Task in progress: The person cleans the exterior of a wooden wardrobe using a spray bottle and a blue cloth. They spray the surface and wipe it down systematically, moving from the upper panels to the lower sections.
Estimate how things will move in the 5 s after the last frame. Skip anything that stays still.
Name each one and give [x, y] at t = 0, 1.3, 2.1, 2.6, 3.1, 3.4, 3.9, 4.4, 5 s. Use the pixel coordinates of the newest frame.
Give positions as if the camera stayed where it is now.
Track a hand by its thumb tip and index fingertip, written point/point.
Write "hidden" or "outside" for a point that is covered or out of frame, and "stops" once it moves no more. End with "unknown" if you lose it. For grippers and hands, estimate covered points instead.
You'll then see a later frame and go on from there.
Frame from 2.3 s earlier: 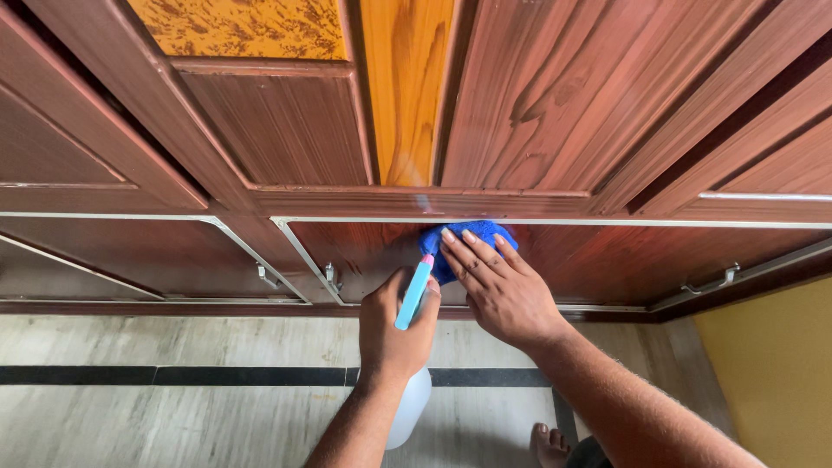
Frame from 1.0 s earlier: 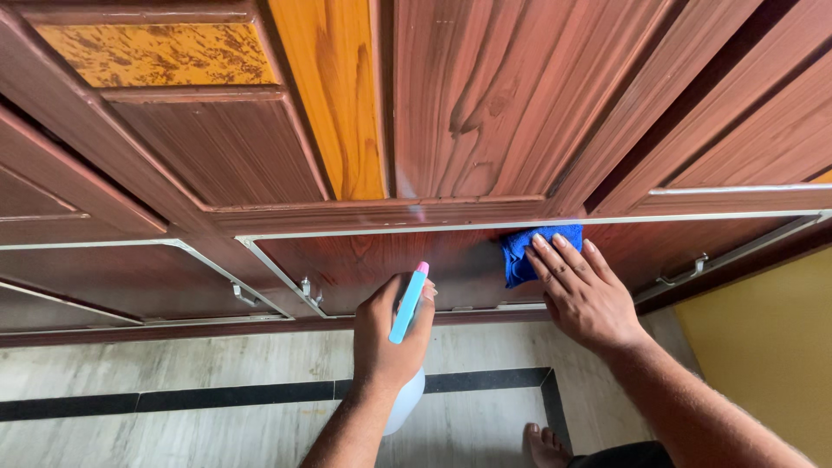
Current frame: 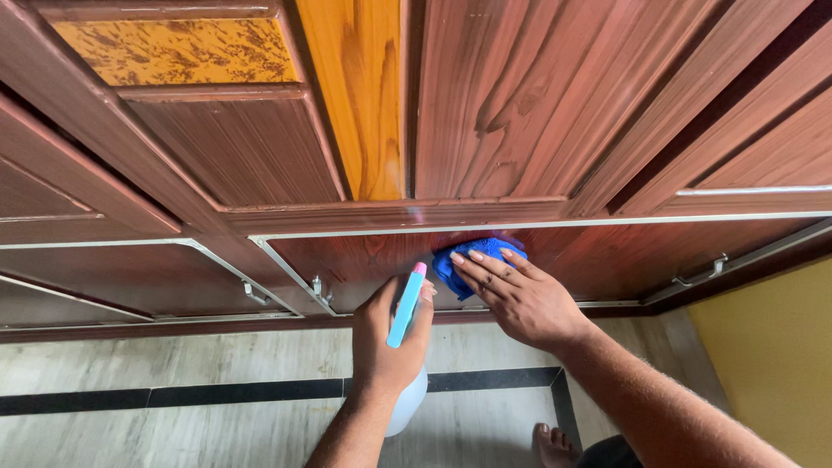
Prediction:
white spray bottle with blue and pink nozzle: [397, 338] [359, 329] [355, 331] [367, 330] [361, 333] [352, 335] [340, 340] [343, 339] [331, 345]
blue cloth: [476, 263] [493, 271] [473, 273] [523, 274] [522, 274] [485, 276] [431, 272] [458, 271] [445, 273]
left hand: [426, 292]/[425, 286] [387, 284]/[386, 276] [381, 289]/[379, 278] [392, 288]/[390, 276] [387, 290]/[385, 279] [378, 290]/[377, 278] [364, 292]/[362, 277] [368, 295]/[367, 280] [356, 296]/[357, 289]
right hand: [488, 301]/[460, 271] [505, 304]/[476, 277] [487, 307]/[459, 278] [538, 306]/[511, 276] [537, 310]/[506, 278] [493, 306]/[468, 279] [445, 307]/[413, 280] [485, 302]/[449, 277] [465, 308]/[440, 283]

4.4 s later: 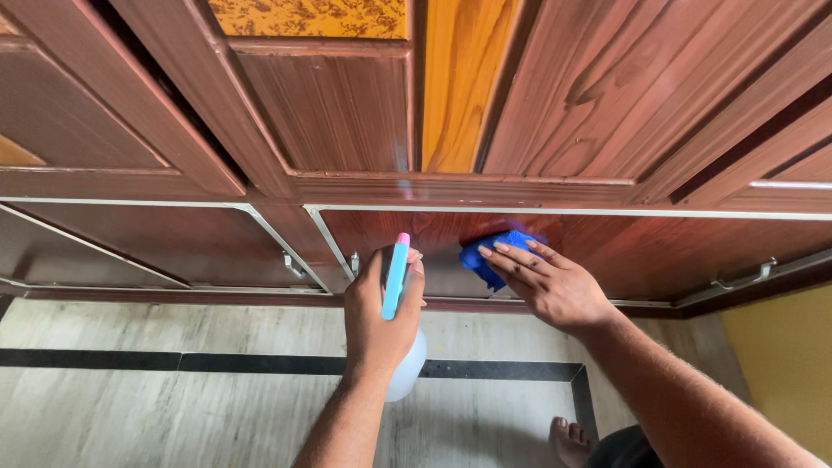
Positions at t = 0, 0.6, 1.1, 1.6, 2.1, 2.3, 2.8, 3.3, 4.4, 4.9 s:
white spray bottle with blue and pink nozzle: [389, 312] [378, 316] [368, 322] [371, 317] [375, 313] [376, 312] [373, 314] [368, 323] [375, 321] [368, 316]
blue cloth: [498, 256] [483, 258] [432, 254] [424, 253] [459, 258] [476, 257] [463, 254] [406, 245] [442, 258] [454, 257]
left hand: [416, 270]/[414, 256] [404, 270]/[405, 264] [395, 276]/[395, 265] [396, 272]/[396, 256] [402, 267]/[401, 257] [404, 268]/[401, 259] [400, 285]/[395, 287] [394, 291]/[385, 284] [405, 297]/[397, 292] [396, 290]/[383, 302]
right hand: [524, 289]/[489, 261] [501, 294]/[478, 267] [444, 295]/[414, 261] [429, 294]/[407, 257] [475, 297]/[450, 267] [492, 297]/[469, 268] [479, 294]/[457, 259] [422, 287]/[399, 244] [463, 300]/[435, 262] [467, 298]/[447, 257]

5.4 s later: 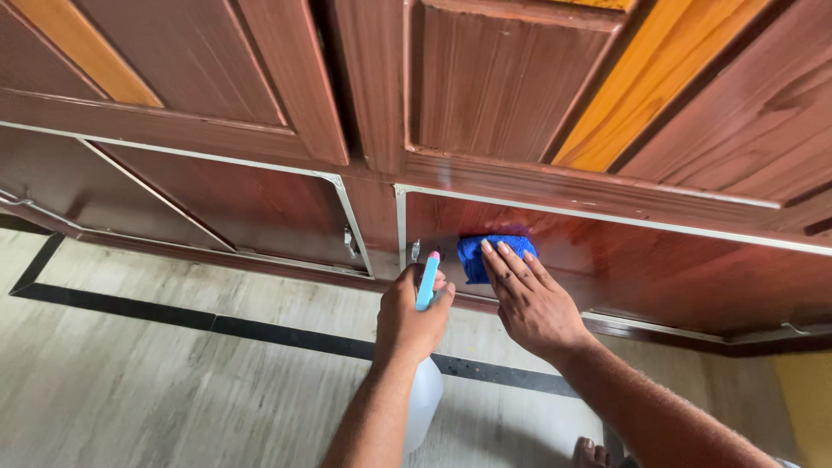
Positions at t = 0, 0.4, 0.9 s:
blue cloth: [495, 256] [462, 258] [467, 275]
right hand: [502, 301]/[488, 256] [473, 299]/[453, 260] [487, 305]/[453, 276]

